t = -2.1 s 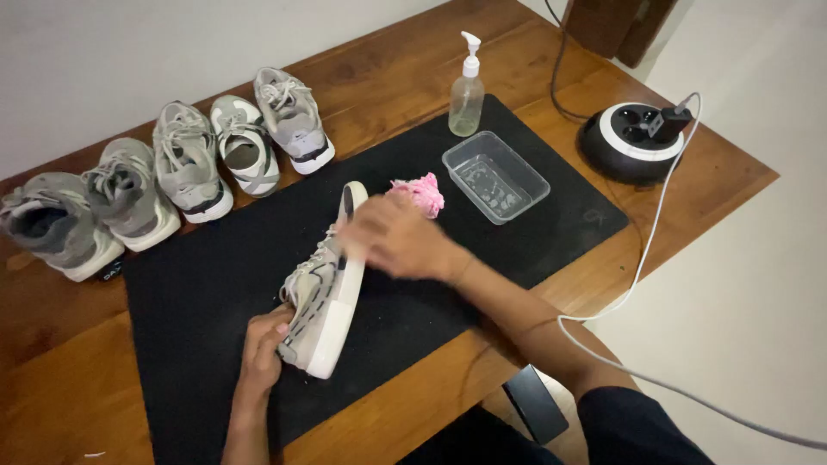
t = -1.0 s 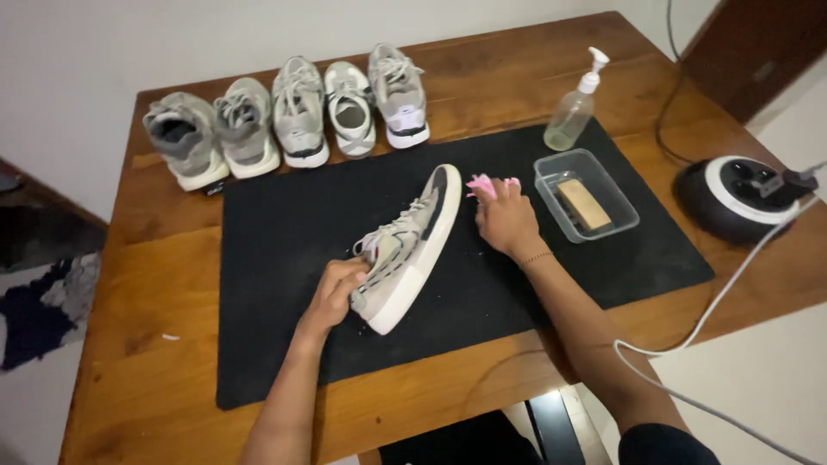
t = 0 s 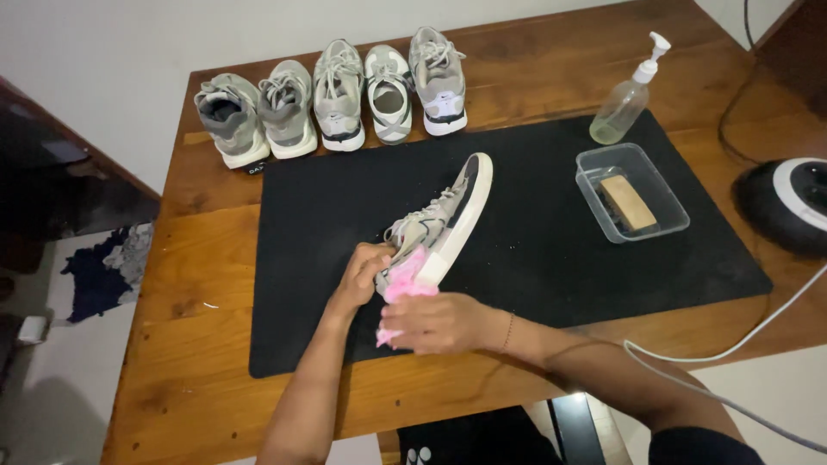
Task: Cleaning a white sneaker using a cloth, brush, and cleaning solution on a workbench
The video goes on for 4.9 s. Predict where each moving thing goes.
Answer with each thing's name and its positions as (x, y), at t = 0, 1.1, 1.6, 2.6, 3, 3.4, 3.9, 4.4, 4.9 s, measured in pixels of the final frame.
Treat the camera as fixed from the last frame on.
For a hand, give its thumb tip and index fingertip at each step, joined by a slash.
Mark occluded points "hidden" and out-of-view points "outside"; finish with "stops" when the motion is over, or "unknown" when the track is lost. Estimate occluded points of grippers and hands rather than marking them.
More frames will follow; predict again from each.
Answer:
pink cloth: (403, 292) (426, 231) (459, 196) (392, 326) (434, 253) (419, 253) (375, 325) (389, 318) (411, 291)
left hand: (394, 256)/(383, 274) (392, 254)/(396, 260) (396, 254)/(400, 253) (391, 257)/(389, 271) (393, 255)/(397, 255) (393, 255)/(393, 258) stops
right hand: (410, 356)/(390, 342) (441, 253)/(436, 252) (472, 212)/(454, 204) (410, 372)/(392, 362) (440, 241)/(437, 232) (423, 268)/(410, 249) (379, 345)/(385, 342) (385, 335)/(398, 337) (415, 290)/(422, 295)

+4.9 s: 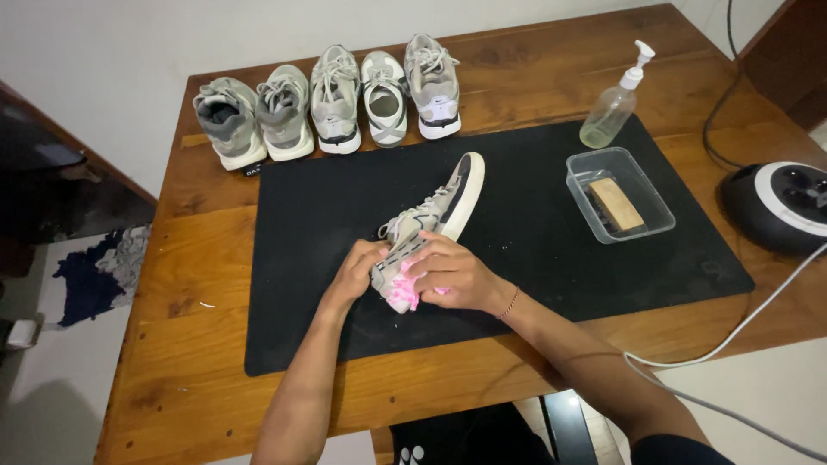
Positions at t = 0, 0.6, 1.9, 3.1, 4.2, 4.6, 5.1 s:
pink cloth: (406, 287) (434, 236) (417, 282) (385, 327) (409, 274) (422, 254) (435, 239)
left hand: (383, 251)/(385, 254) (383, 248)/(382, 257) (388, 249)/(374, 270) (384, 250)/(376, 268) (384, 251)/(377, 268) (385, 249)/(381, 266) (384, 248)/(383, 260)
right hand: (410, 286)/(417, 291) (436, 250)/(440, 250) (423, 289)/(413, 296) (387, 338)/(388, 333) (414, 283)/(410, 280) (429, 264)/(422, 266) (436, 243)/(434, 242)

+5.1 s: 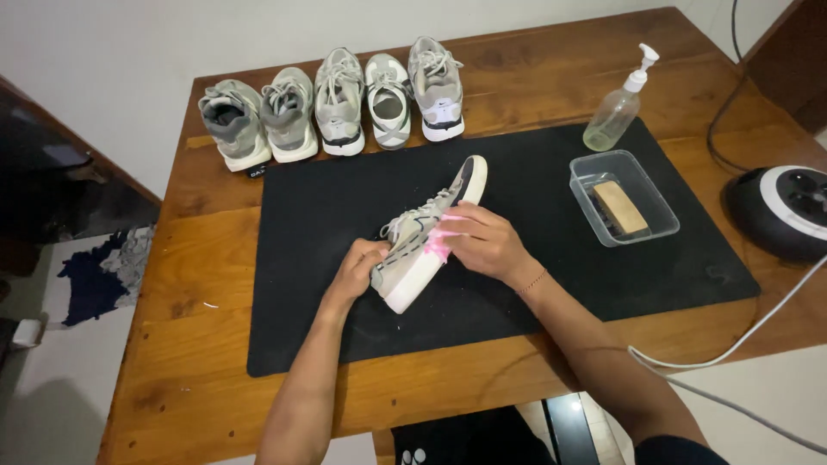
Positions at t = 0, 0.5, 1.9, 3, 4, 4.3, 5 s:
pink cloth: (441, 240) (408, 286) (447, 244) (429, 277) (515, 178) (509, 187) (526, 191)
wooden cleaning brush: (619, 208) (619, 208) (619, 208) (619, 208) (619, 208) (619, 208) (605, 190)
left hand: (389, 249)/(388, 261) (388, 249)/(386, 265) (388, 251)/(392, 259) (392, 253)/(394, 253) (383, 257)/(379, 271) (381, 256)/(373, 272) (379, 252)/(386, 254)
right hand: (442, 243)/(440, 243) (418, 302)/(407, 293) (441, 249)/(441, 252) (423, 284)/(422, 285) (520, 182)/(514, 177) (505, 200)/(500, 182) (597, 189)/(594, 187)

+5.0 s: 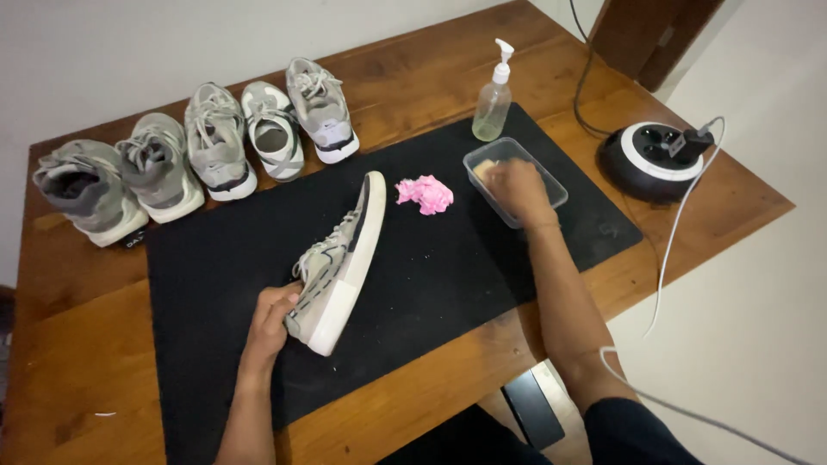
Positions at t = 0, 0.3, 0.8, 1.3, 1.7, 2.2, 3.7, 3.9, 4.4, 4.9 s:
wooden cleaning brush: (495, 177) (503, 184) (503, 187) (360, 265) (346, 285) (349, 275) (342, 304) (343, 304) (329, 327) (353, 287)
left hand: (294, 295)/(302, 294) (298, 299)/(300, 315) (299, 301)/(299, 319) (309, 292)/(298, 316) stops
right hand: (489, 178)/(486, 176) (492, 186)/(500, 184) (494, 189)/(506, 190) (387, 269)/(367, 231) (363, 277)/(339, 293) (347, 299)/(338, 286) (338, 330)/(339, 324) (341, 328)/(336, 319) (326, 357)/(329, 349) (352, 313)/(346, 303)

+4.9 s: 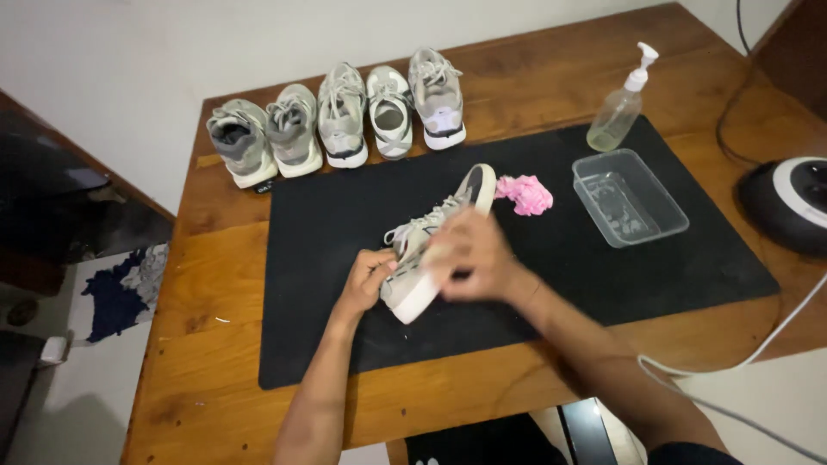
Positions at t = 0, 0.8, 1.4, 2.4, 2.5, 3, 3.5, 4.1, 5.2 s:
wooden cleaning brush: (443, 260) (433, 270) (458, 246) (467, 234) (445, 259) (425, 279) (429, 294) (448, 302) (475, 251)
left hand: (396, 261)/(385, 280) (394, 258)/(379, 277) (394, 259)/(379, 278) (395, 259)/(382, 278) (395, 259)/(382, 278) (397, 260)/(382, 278) (391, 260)/(379, 279) (391, 252)/(394, 253) (398, 258)/(394, 277)
right hand: (435, 286)/(431, 275) (419, 299)/(416, 283) (443, 262)/(441, 244) (452, 249)/(452, 232) (434, 284)/(431, 268) (419, 306)/(415, 290) (415, 316)/(410, 302) (419, 318)/(412, 305) (441, 266)/(438, 245)

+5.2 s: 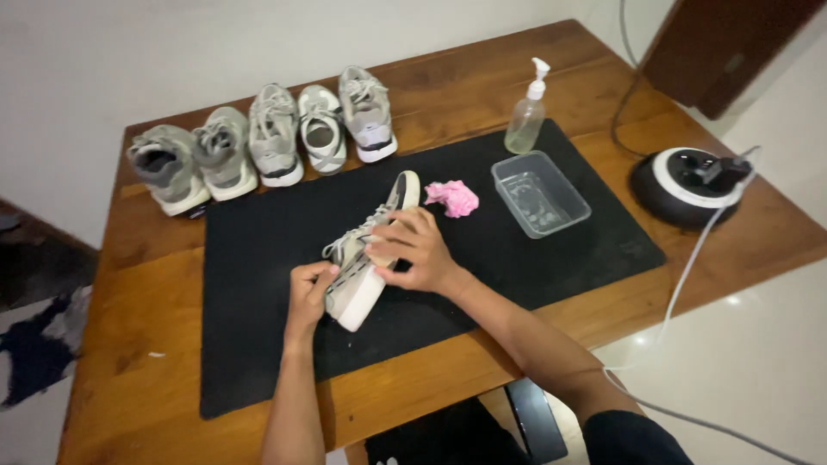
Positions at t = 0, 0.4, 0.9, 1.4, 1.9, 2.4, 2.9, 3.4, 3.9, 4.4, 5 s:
pink cloth: (452, 198) (452, 198) (452, 198) (452, 198) (452, 198) (442, 205) (364, 277) (372, 278) (342, 307) (376, 247) (352, 298)
wooden cleaning brush: (386, 251) (366, 259) (371, 252) (438, 187) (529, 198) (530, 210) stops
right hand: (372, 270)/(367, 250) (368, 275)/(363, 261) (377, 270)/(363, 246) (436, 199)/(430, 188) (528, 188)/(535, 186) (452, 209)/(440, 204) (371, 278)/(360, 277) (368, 291)/(366, 281) (344, 320)/(339, 320) (381, 249)/(375, 250) (353, 306)/(351, 304)

